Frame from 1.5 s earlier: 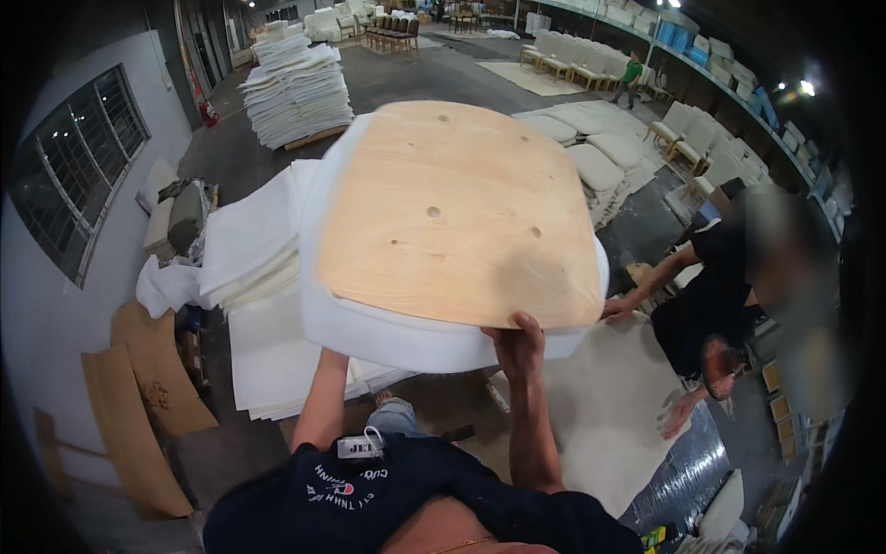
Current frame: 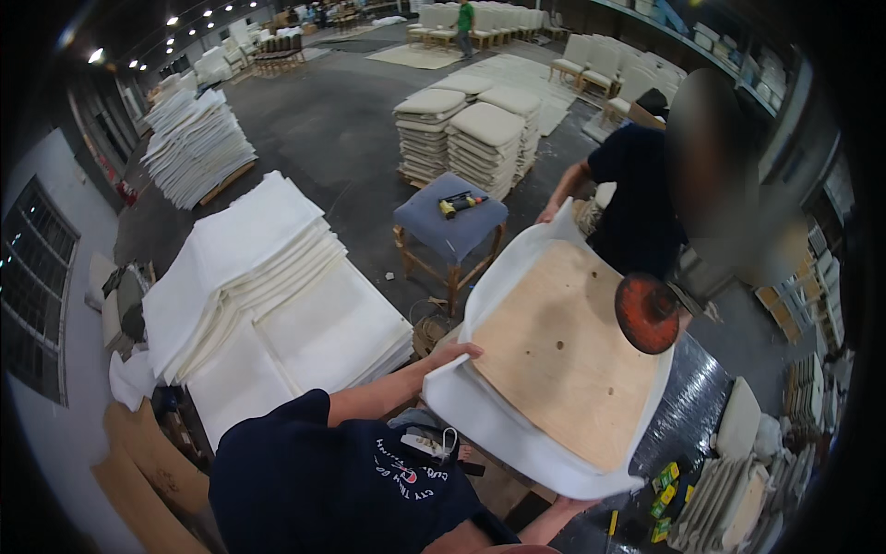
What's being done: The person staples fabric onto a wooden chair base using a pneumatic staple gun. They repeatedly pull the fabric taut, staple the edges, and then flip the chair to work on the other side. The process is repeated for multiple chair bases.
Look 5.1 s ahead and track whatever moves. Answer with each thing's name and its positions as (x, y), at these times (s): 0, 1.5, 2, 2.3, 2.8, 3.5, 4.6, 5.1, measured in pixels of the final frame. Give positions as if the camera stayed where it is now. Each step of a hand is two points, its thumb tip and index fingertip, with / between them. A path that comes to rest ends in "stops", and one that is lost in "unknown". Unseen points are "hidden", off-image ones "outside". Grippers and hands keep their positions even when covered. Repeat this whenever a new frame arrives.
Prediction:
plywood chair seat with foam and white padding: (568, 353) (561, 373) stops
left hand: (480, 350)/(490, 342) (468, 353)/(460, 352) (468, 347)/(457, 335) (489, 297)/(467, 285) (480, 308)/(465, 304) (486, 309)/(471, 303) stops
right hand: (619, 477)/(611, 455) (582, 452)/(577, 457) (581, 450)/(579, 458) (621, 432)/(621, 446) (606, 433)/(607, 448) stops

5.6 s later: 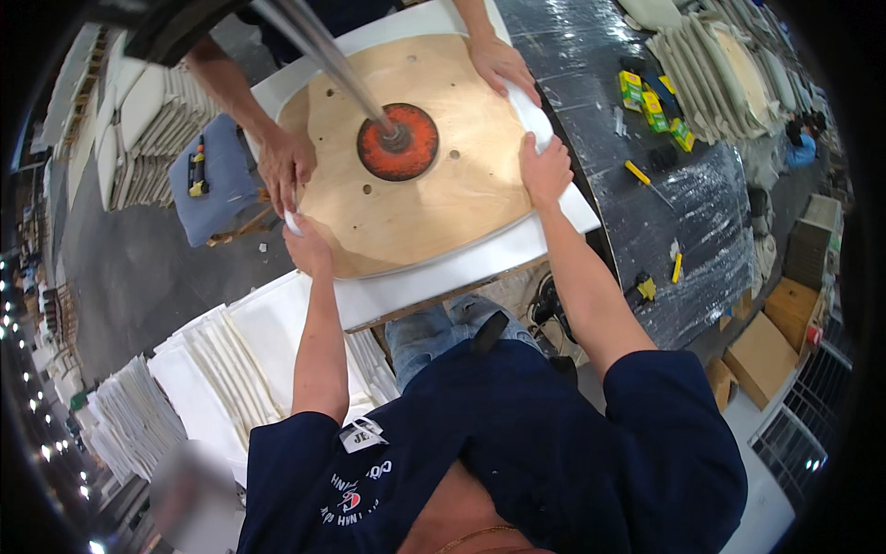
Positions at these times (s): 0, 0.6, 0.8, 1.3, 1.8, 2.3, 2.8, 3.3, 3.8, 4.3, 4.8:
plywood chair seat with foam and white padding: (408, 157) (410, 159) (411, 163) (443, 159) stops
left hand: (297, 213)/(288, 223) (305, 211)/(283, 221) (306, 211)/(281, 220) (393, 250)/(375, 212) (427, 276)/(426, 235) (430, 269)/(433, 227) (425, 247)/(417, 198) (436, 253)/(431, 213) (426, 257)/(423, 217) (412, 259)/(410, 216) (415, 234)/(423, 189)
right hand: (532, 139)/(556, 144) (525, 146)/(552, 140) (521, 144)/(545, 137) (559, 319)/(564, 314) (449, 447)/(448, 442) (536, 542)/(535, 545) outside outside (590, 553)/outside (591, 553)/outside (585, 549)/outside

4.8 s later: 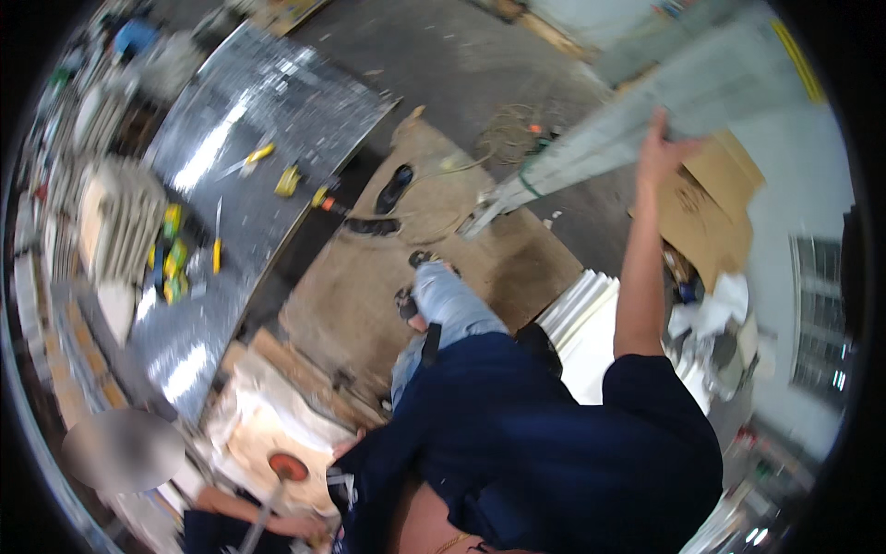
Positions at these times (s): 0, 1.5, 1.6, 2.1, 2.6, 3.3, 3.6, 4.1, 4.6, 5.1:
folded bundle of beige fabric sheets: hidden (744, 321) (744, 321) (744, 321) (744, 321) (744, 321) (744, 321) (747, 321) (752, 327) (720, 337)
left hand: (353, 433)/(321, 442) (792, 231)/(796, 222) (825, 250)/(835, 243) (816, 292)/(825, 295) (719, 262)/(719, 260) (715, 354)/(713, 353) (717, 319)/(713, 317) (725, 304)/(717, 296) (735, 332)/(730, 329) (719, 331)/(714, 331)
right hand: (653, 109)/(705, 128) (597, 354)/(588, 358) (592, 362)/(583, 364) (665, 334)/(661, 336) (708, 319)/(707, 320) (678, 383)/(674, 385) (701, 402)/(698, 403) (697, 390)/(694, 390) (721, 372)/(715, 369) (708, 361)/(701, 362)

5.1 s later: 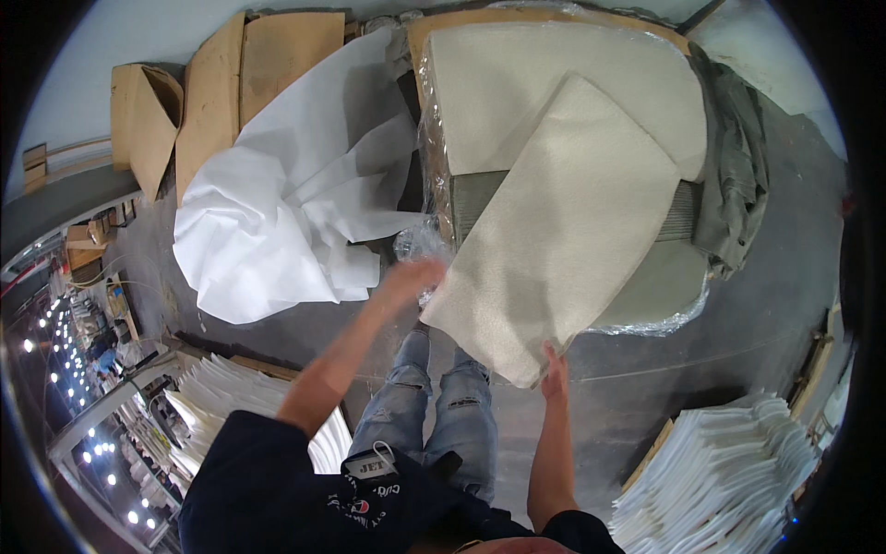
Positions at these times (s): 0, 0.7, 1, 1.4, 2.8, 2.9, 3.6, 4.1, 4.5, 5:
folded bundle of beige fabric sheets: (556, 233) (550, 233) (552, 240) (582, 398) (101, 340) (101, 336) (90, 320) (91, 356) (108, 406) (133, 384)
folded bundle of beige fabric sheets: (533, 83) (531, 82) (532, 78) (465, 218) (166, 399) (153, 395) (134, 367) (138, 358) (131, 352) (124, 342)
left hand: (443, 276)/(445, 277) (476, 126)/(464, 135) (490, 139)/(466, 122) (416, 298)/(402, 261) (175, 414)/(185, 411) (162, 407)/(171, 406) (137, 372)/(145, 371) (136, 361)/(145, 361) (125, 356)/(130, 352) (118, 350)/(123, 347)
right hand: (545, 345)/(548, 339) (541, 344)/(539, 339) (539, 358)/(548, 344) (624, 481)/(612, 456) (99, 310)/(106, 300) (96, 307)/(103, 298) (82, 305)/(87, 299) (76, 354)/(79, 355) (93, 401)/(96, 401) (129, 371)/(133, 372)

